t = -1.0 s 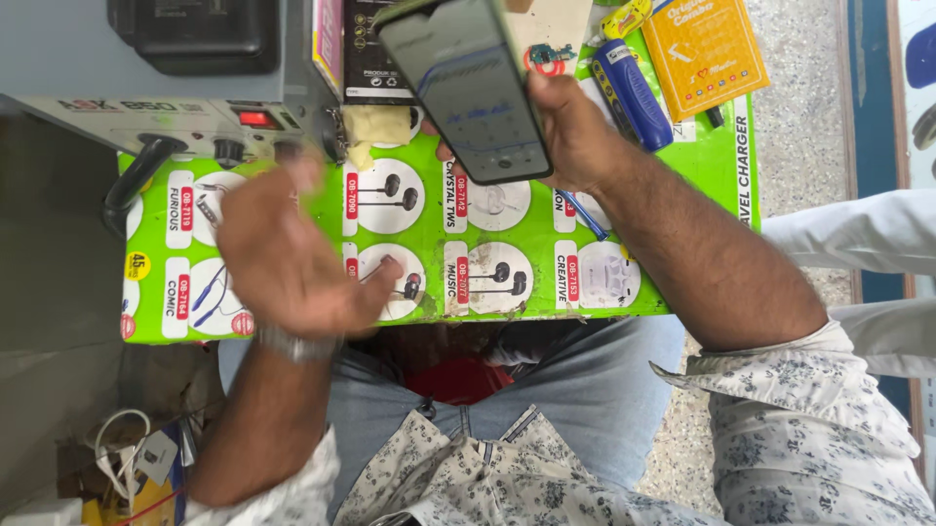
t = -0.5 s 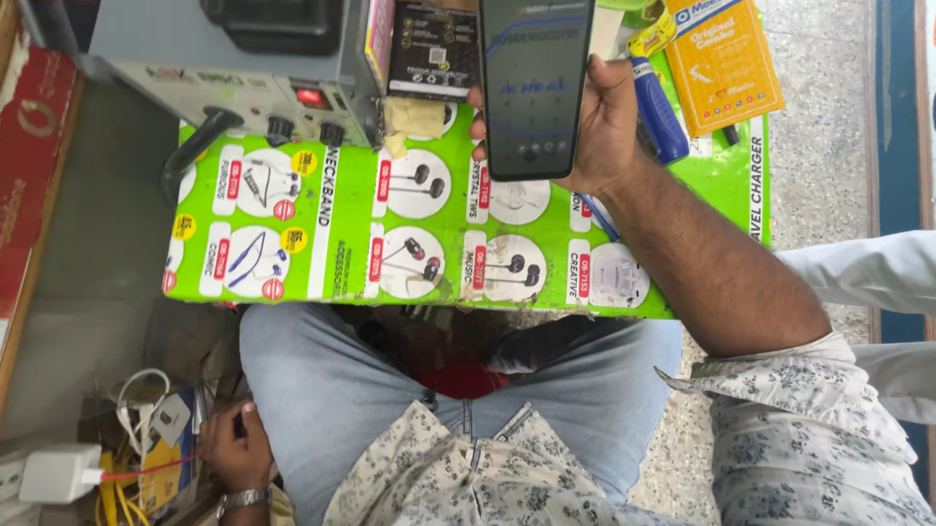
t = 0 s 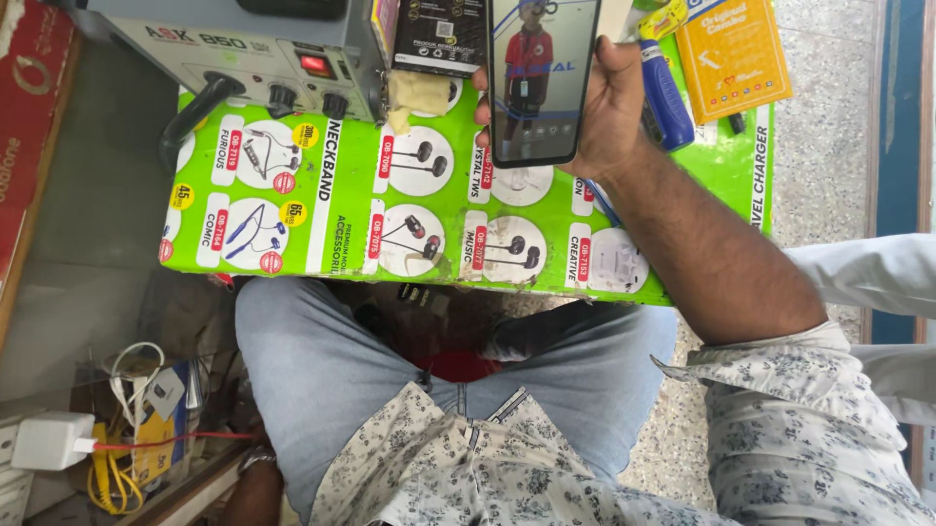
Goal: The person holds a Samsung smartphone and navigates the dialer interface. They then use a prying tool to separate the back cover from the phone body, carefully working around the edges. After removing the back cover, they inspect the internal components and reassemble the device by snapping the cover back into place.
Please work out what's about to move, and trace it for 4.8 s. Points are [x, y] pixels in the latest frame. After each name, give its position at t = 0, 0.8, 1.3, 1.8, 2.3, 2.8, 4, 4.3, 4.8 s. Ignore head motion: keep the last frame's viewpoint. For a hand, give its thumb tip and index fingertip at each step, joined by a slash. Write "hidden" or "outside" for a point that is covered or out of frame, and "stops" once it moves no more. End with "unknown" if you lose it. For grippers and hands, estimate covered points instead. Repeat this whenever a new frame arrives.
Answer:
black smartphone: [540, 67] [540, 80] [530, 80] [534, 70] [534, 78] [534, 76] [537, 75] [537, 79] [533, 85]
red charging cable: [212, 435] [259, 509] [281, 430] [277, 431] [255, 519] [248, 428] [283, 381] [286, 363] [282, 362]
left hand: [299, 416]/[294, 417] [231, 504]/[256, 486] [254, 379]/[257, 388] [261, 363]/[279, 367] [266, 450]/[277, 443] [352, 424]/[348, 392] [506, 179]/[508, 158] [501, 179]/[507, 161] [501, 181]/[505, 171]
right hand: [615, 36]/[505, 53] [621, 38]/[508, 55] [606, 45]/[499, 59] [611, 39]/[503, 52] [609, 43]/[500, 56] [613, 41]/[500, 52] [606, 24]/[511, 23] [610, 31]/[513, 29] [621, 46]/[501, 49]

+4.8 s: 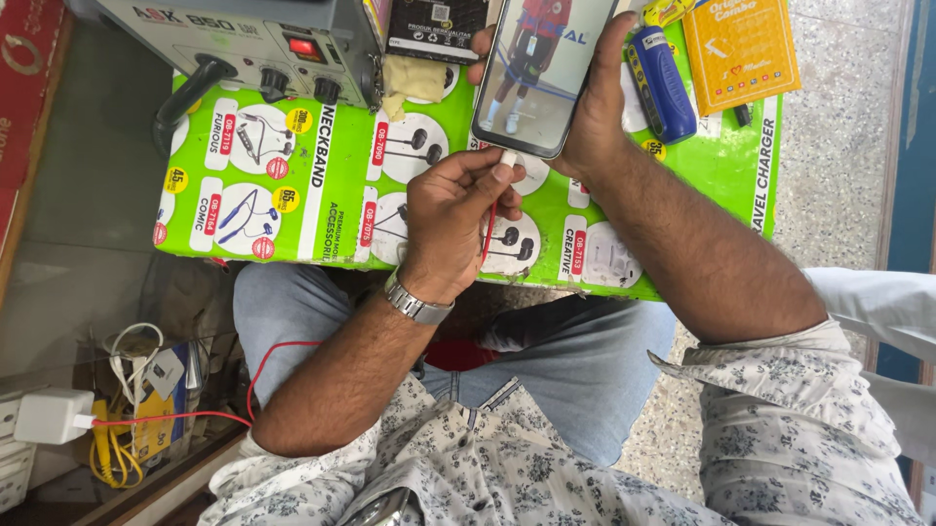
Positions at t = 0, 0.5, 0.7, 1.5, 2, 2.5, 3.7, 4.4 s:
black smartphone: [538, 66] [529, 76] [525, 80] stops
left hand: [502, 169]/[506, 158] [518, 199]/[511, 176] [517, 203]/[514, 179] [510, 199]/[513, 185] stops
right hand: [636, 24]/[505, 25] [634, 52]/[487, 51] [624, 52]/[484, 62] [614, 53]/[479, 71] [614, 51]/[478, 68] [613, 53]/[479, 68] [607, 53]/[477, 70] [586, 78]/[472, 76]

